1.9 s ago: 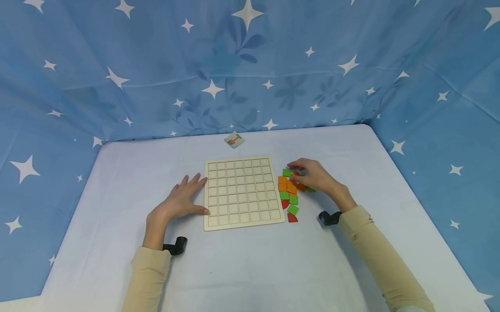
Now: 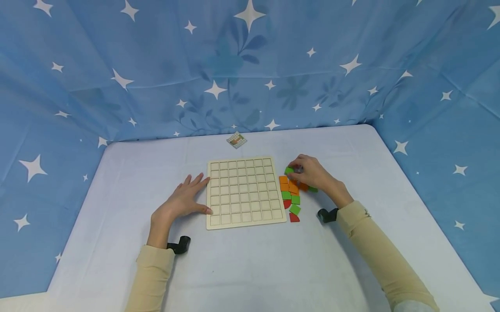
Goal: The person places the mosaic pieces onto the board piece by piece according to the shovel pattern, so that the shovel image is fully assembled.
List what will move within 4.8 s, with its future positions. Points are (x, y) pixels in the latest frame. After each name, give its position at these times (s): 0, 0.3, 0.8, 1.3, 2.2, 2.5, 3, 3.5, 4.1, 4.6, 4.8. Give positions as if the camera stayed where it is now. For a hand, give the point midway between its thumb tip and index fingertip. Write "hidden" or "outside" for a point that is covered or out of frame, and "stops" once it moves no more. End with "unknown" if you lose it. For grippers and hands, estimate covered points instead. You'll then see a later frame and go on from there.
green square mosaic tile: (289, 171) (287, 170) (282, 167) (275, 165) (261, 163) (256, 164) (253, 163) stops
right hand: (292, 173) (290, 171) (286, 168) (278, 166) (264, 164) (258, 166) (254, 165) (252, 164) (251, 165) (254, 164) (256, 163)

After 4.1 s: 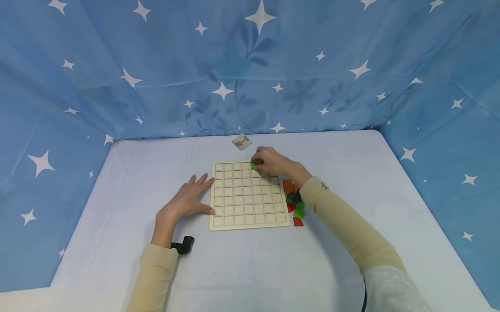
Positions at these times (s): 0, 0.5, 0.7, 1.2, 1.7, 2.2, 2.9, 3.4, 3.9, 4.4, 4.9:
right hand: (255, 168) (259, 166) (261, 165) (271, 170) (281, 173) (293, 175) (310, 181) (316, 183) stops

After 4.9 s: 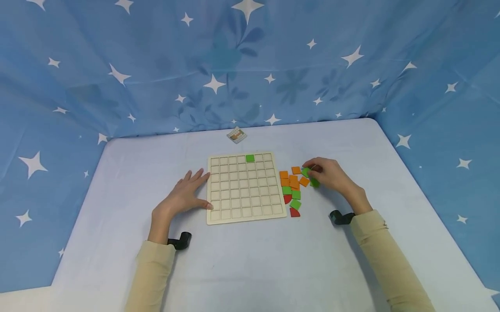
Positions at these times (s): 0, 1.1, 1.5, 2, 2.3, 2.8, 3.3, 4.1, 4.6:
green square mosaic tile: (305, 172) (297, 165) (290, 161) (279, 158) (274, 157) (266, 156) (257, 156) (246, 157) (242, 158)
right hand: (310, 171) (303, 166) (295, 162) (284, 158) (279, 158) (271, 157) (262, 157) (249, 158) (246, 159)

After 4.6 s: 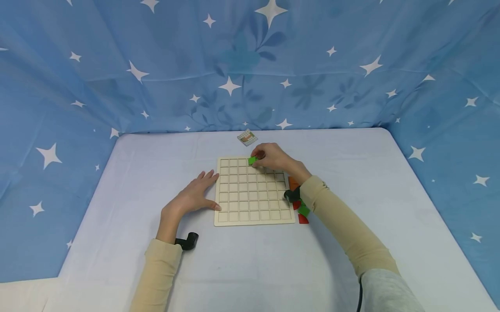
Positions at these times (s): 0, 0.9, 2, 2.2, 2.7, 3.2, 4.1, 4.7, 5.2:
right hand: (256, 162) (255, 163) (271, 161) (276, 162) (287, 168) (300, 176) (321, 183) (329, 189) (328, 193)

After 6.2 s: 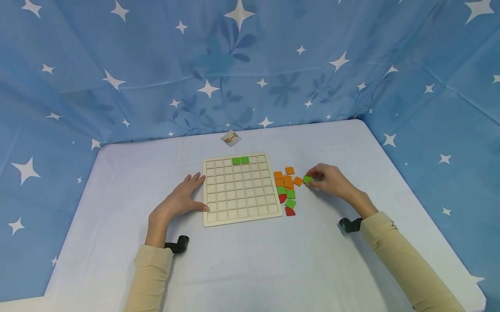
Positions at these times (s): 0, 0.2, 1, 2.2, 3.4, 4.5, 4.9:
green square mosaic tile: (308, 179) (307, 178) (297, 172) (279, 168) (259, 163) (236, 161) (230, 160)
right hand: (312, 181) (311, 180) (301, 173) (282, 169) (261, 164) (238, 162) (231, 161)

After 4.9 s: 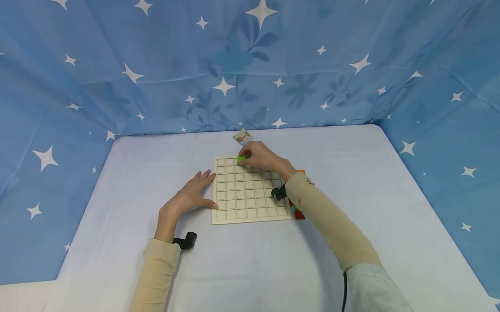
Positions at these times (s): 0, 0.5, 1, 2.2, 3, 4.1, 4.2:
right hand: (242, 161) (240, 161) (239, 162) (253, 163) (272, 170) (296, 183) (298, 184)

